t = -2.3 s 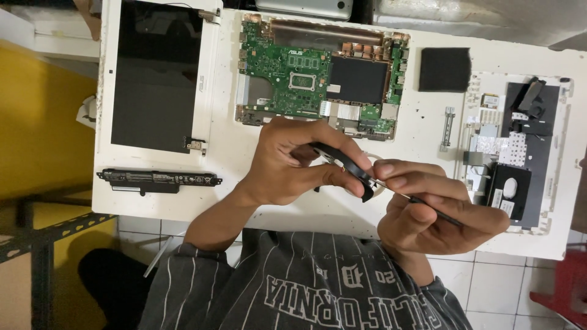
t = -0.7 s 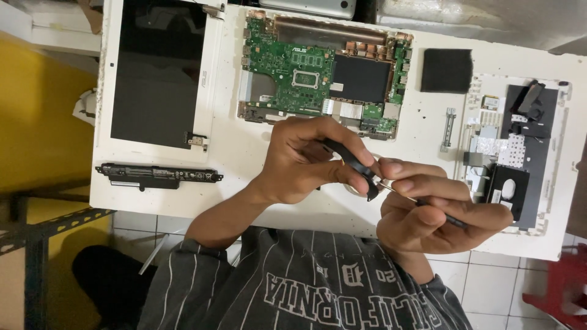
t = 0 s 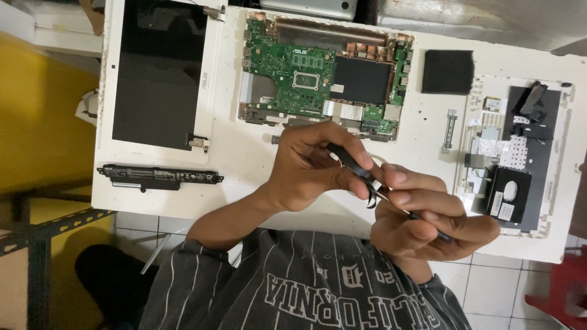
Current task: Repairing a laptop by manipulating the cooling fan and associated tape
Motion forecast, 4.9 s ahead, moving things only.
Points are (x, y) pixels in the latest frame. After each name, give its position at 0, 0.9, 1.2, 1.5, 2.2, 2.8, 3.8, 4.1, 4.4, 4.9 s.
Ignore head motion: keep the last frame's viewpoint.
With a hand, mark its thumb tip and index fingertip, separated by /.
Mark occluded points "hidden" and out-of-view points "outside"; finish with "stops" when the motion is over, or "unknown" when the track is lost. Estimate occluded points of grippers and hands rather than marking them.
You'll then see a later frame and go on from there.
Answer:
black laptop cooling fan: (352, 169) (353, 168) (352, 168) (351, 168) (346, 165) (344, 166) (344, 165) (338, 172) (336, 186) (349, 206)
small black screwdriver: (413, 215) (409, 211) (407, 214) (407, 208) (422, 205) (421, 202) (446, 200) (456, 186) (435, 165) (427, 173)
left hand: (364, 191)/(364, 162) (361, 193)/(366, 161) (362, 193)/(363, 160) (360, 193)/(361, 162) (362, 188)/(347, 138) (365, 191)/(345, 137) (357, 185)/(345, 139) (352, 172)/(339, 152) (348, 190)/(337, 186) (354, 196)/(353, 207)
right hand: (427, 234)/(445, 224) (420, 229)/(466, 217) (415, 230)/(452, 221) (416, 228)/(439, 224) (420, 205)/(443, 210) (420, 202)/(447, 209) (463, 201)/(478, 203) (473, 180)/(463, 172) (423, 165)/(435, 170) (420, 176)/(431, 180)

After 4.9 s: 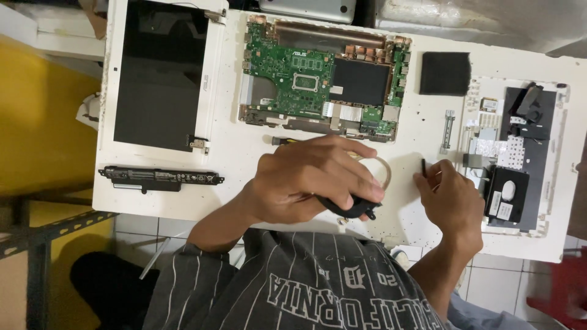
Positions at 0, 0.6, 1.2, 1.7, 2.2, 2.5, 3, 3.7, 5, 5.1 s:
black laptop cooling fan: (347, 202) (383, 196) (370, 191) (368, 193) (365, 190) (361, 188) (356, 184) (358, 196) stops
left hand: (351, 192)/(350, 203) (392, 202)/(396, 197) (374, 186)/(380, 191) (358, 199)/(380, 195) (362, 186)/(377, 187) (364, 178)/(370, 185) (364, 179)/(366, 183) (365, 204)/(359, 203) (376, 199)/(369, 203) (379, 201)/(370, 201)
right hand: (418, 176)/(428, 180) (411, 210)/(419, 200) (398, 184)/(410, 194) (393, 182)/(397, 190) (389, 169)/(396, 184) (385, 175)/(393, 183) (383, 171)/(389, 181) (391, 193)/(405, 181) (382, 185)/(398, 185) (392, 171)/(399, 182)

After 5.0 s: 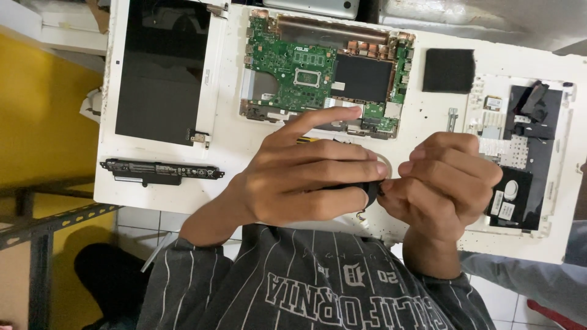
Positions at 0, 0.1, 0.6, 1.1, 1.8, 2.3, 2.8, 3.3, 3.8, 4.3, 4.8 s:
black laptop cooling fan: (356, 189) (355, 188) (340, 148) (347, 152) (345, 167) (345, 171) (343, 173) (344, 168) (341, 172) (339, 176) (335, 181)
left hand: (374, 194)/(366, 198) (376, 196)/(367, 196) (353, 167)/(342, 132) (367, 163)/(357, 118) (367, 188)/(357, 139) (367, 193)/(356, 139) (364, 193)/(355, 144) (366, 189)/(352, 139) (360, 193)/(348, 147) (360, 198)/(344, 150) (356, 203)/(343, 158)
right hand: (381, 180)/(396, 181) (391, 166)/(398, 178) (373, 171)/(373, 163) (393, 172)/(393, 159) (389, 195)/(391, 176) (392, 190)/(386, 177) (382, 192)/(384, 178) (374, 188)/(386, 172) (371, 194)/(381, 183) (376, 199)/(381, 183) (371, 195)/(372, 187)

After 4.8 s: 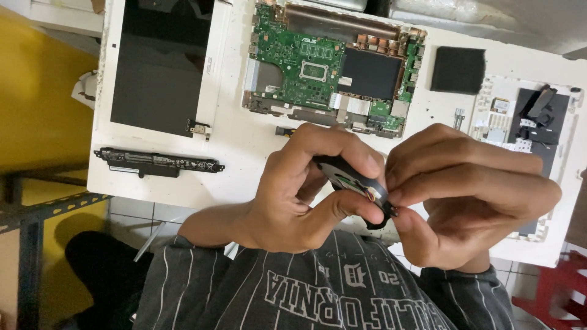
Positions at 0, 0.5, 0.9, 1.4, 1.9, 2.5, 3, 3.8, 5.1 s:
black laptop cooling fan: (354, 186) (350, 186) (349, 186) (351, 183) (352, 175) (338, 141) (328, 165) (375, 176) (374, 193)
left hand: (377, 211)/(366, 163) (377, 209)/(359, 166) (373, 207)/(356, 165) (374, 201)/(355, 163) (370, 193)/(359, 143) (350, 146)/(347, 124) (340, 167)/(336, 148) (368, 191)/(363, 185) (386, 227)/(376, 236)
right hand: (390, 202)/(391, 193) (389, 202)/(390, 195) (387, 200)/(387, 193) (391, 194)/(391, 194) (397, 208)/(414, 194) (420, 175)/(419, 163) (352, 186)/(349, 180) (403, 191)/(407, 180) (414, 212)/(421, 207)

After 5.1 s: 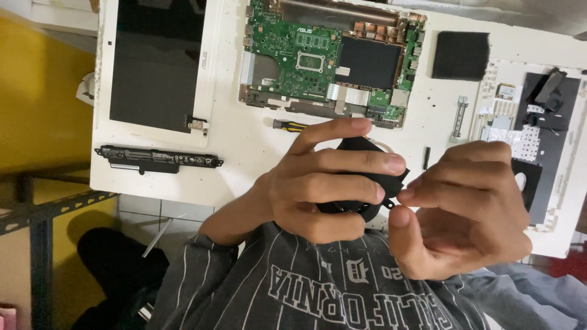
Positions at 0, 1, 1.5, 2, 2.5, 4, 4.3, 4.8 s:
black laptop cooling fan: (360, 181) (358, 181) (359, 180) (358, 181) (353, 192) (375, 140) (374, 140) (351, 110)
left hand: (371, 215)/(361, 224) (369, 213)/(360, 223) (370, 214)/(360, 223) (368, 215)/(359, 224) (371, 202)/(372, 207) (387, 160)/(396, 119) (388, 159)/(395, 119) (364, 128)/(359, 87)
right hand: (401, 199)/(409, 193) (399, 201)/(407, 192) (398, 201)/(410, 190) (395, 200)/(409, 192) (386, 218)/(402, 214) (387, 165)/(401, 156) (383, 162)/(403, 155) (444, 132)/(453, 135)

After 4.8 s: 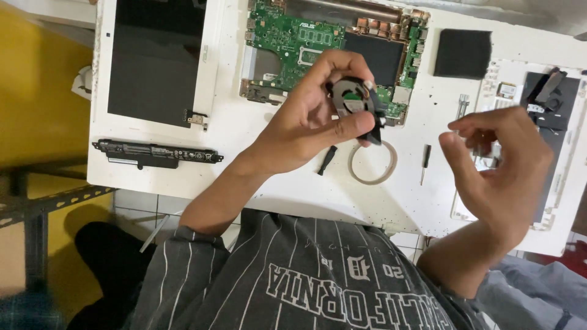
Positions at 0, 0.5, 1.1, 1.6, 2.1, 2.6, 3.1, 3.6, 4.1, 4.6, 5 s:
black laptop cooling fan: (356, 105) (358, 111) (335, 198) (334, 211) (339, 214) (341, 214) (342, 219) (329, 219) (328, 201) (336, 182) (343, 175)
left hand: (369, 124)/(365, 83) (376, 149)/(362, 104) (399, 227)/(347, 217) (369, 239)/(351, 260) (380, 237)/(352, 262) (382, 238)/(354, 262) (348, 233)/(331, 251) (324, 234)/(316, 243) (338, 218)/(320, 222) (356, 200)/(333, 205) (370, 174)/(351, 189)
right hand: (446, 130)/(455, 133) (420, 160)/(433, 168) (409, 222)/(416, 200) (397, 228)/(408, 211) (392, 230)/(408, 224) (394, 231)/(416, 216) (378, 242)/(387, 227) (358, 242)/(364, 230) (363, 207)/(377, 202) (381, 172)/(388, 172) (388, 165)/(407, 157)

